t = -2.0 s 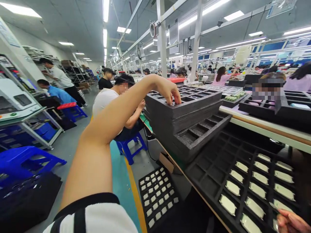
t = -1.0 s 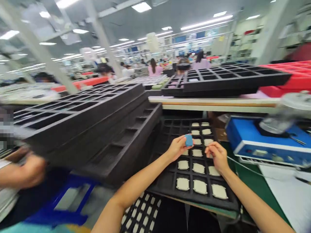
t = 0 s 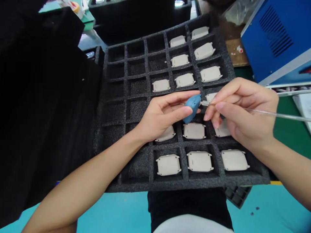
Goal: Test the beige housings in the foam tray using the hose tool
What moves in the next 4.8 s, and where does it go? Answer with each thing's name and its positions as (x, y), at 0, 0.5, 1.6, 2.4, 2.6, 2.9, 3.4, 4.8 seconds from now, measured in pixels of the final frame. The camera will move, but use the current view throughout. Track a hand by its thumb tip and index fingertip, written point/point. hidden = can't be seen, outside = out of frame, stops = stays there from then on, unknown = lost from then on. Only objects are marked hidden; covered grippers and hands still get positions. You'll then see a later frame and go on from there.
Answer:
clear hose tool with nozzle: (279, 116) (279, 116) (276, 115) (297, 116) (298, 116) (297, 117) (294, 117) (297, 119)
right hand: (212, 103)/(214, 104) (211, 103)/(213, 104) (209, 103)/(212, 106) (215, 106)/(214, 104) (215, 108)/(215, 105) stops

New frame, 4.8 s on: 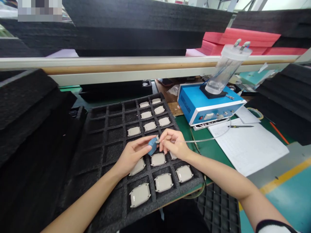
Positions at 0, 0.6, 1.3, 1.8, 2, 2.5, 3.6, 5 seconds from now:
blue watch housing: (153, 146) (133, 135) (127, 137) (129, 136) (126, 134) (131, 137) (143, 142) (138, 153)
blue watch housing: hidden hidden hidden hidden (122, 118) (151, 140) hidden (153, 146)
clear hose tool with nozzle: (198, 141) (190, 154) stops
left hand: (152, 146)/(156, 137) (130, 132)/(134, 129) (123, 130)/(130, 131) (125, 129)/(132, 128) (124, 129)/(129, 129) (132, 133)/(133, 133) (145, 143)/(141, 141) (136, 151)/(137, 149)
right hand: (161, 143)/(162, 143) (152, 138)/(145, 145) outside unknown

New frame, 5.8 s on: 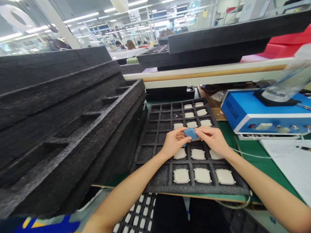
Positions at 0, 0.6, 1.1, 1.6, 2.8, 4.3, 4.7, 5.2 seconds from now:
blue watch housing: (190, 133) (191, 135) (194, 133) (190, 135) hidden (189, 136) (190, 137) (193, 139)
clear hose tool with nozzle: (245, 153) (245, 153) (245, 153) (245, 153) (253, 155) (242, 147) stops
left hand: (193, 138)/(191, 131) (192, 140)/(191, 132) (195, 141)/(191, 136) (190, 137)/(191, 134) (198, 135)/(196, 131) (189, 141)/(192, 131) (191, 143)/(193, 131) (193, 146)/(197, 134)
right hand: (196, 132)/(192, 135) (198, 135)/(194, 135) (195, 137)/(192, 134) (196, 135)/(193, 133) (206, 126)/(204, 126) (196, 138)/(196, 139) (194, 138)/(193, 135) (199, 139)/(200, 132)

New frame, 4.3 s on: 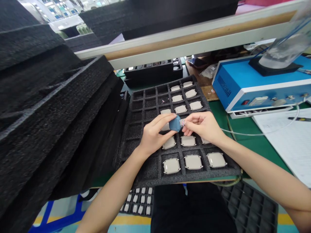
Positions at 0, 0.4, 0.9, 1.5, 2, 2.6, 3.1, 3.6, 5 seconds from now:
blue watch housing: (175, 124) (175, 126) (179, 128) (162, 118) (165, 122) (174, 125) (181, 125) (183, 125) (185, 128)
clear hose tool with nozzle: (236, 133) (234, 133) (234, 135) (242, 133) (217, 130) (236, 123) (227, 123) (228, 123) (228, 126)
left hand: (175, 129)/(177, 118) (177, 132)/(178, 118) (180, 135)/(182, 122) (171, 120)/(168, 115) (175, 125)/(172, 118) (179, 128)/(180, 120) (183, 127)/(183, 118) (183, 129)/(185, 118) (184, 131)/(186, 119)
right hand: (182, 125)/(183, 126) (180, 126)/(179, 122) (184, 128)/(186, 118) (282, 127)/(294, 127) (231, 123)/(224, 127) (194, 121)/(196, 121) (193, 123)/(195, 125) (195, 124)/(196, 125) (192, 125)/(194, 129)

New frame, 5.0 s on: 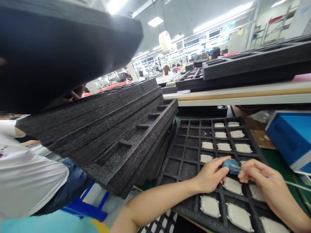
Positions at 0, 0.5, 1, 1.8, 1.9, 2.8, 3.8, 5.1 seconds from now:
blue watch housing: (231, 167) (230, 166) (231, 165) (230, 162) (230, 162) (230, 163) (231, 164) (223, 160)
clear hose tool with nozzle: (294, 184) (297, 186) (302, 186) (310, 186) (308, 186) (307, 186) (306, 185) outside
left hand: (230, 169)/(232, 157) (230, 169)/(232, 158) (230, 168)/(232, 158) (230, 165)/(229, 156) (230, 165)/(229, 156) (229, 166)/(229, 156) (230, 166)/(230, 157) (224, 158)/(226, 157)
right hand: (241, 166)/(242, 171) (240, 167)/(243, 171) (241, 166)/(243, 170) (245, 167)/(244, 167) (245, 167)/(244, 166) (245, 168)/(245, 167) (245, 168)/(244, 167) (260, 154)/(264, 144)

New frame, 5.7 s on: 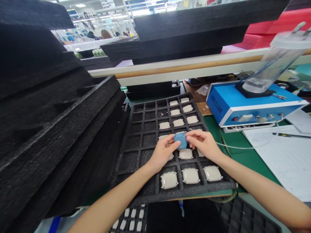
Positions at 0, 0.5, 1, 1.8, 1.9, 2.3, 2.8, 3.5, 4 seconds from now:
blue watch housing: (180, 140) (180, 141) (181, 143) (153, 134) (151, 134) stops
clear hose tool with nozzle: (233, 147) (233, 147) (233, 147) (238, 149) (239, 150) (241, 149) (235, 147) stops
right hand: (185, 138)/(184, 138) (185, 142)/(185, 140) (187, 144)/(184, 144) (192, 135)/(190, 135) (192, 134)/(191, 134) (195, 131)/(194, 130) (191, 136)/(190, 135) (189, 135)/(190, 134) (191, 136)/(193, 133)

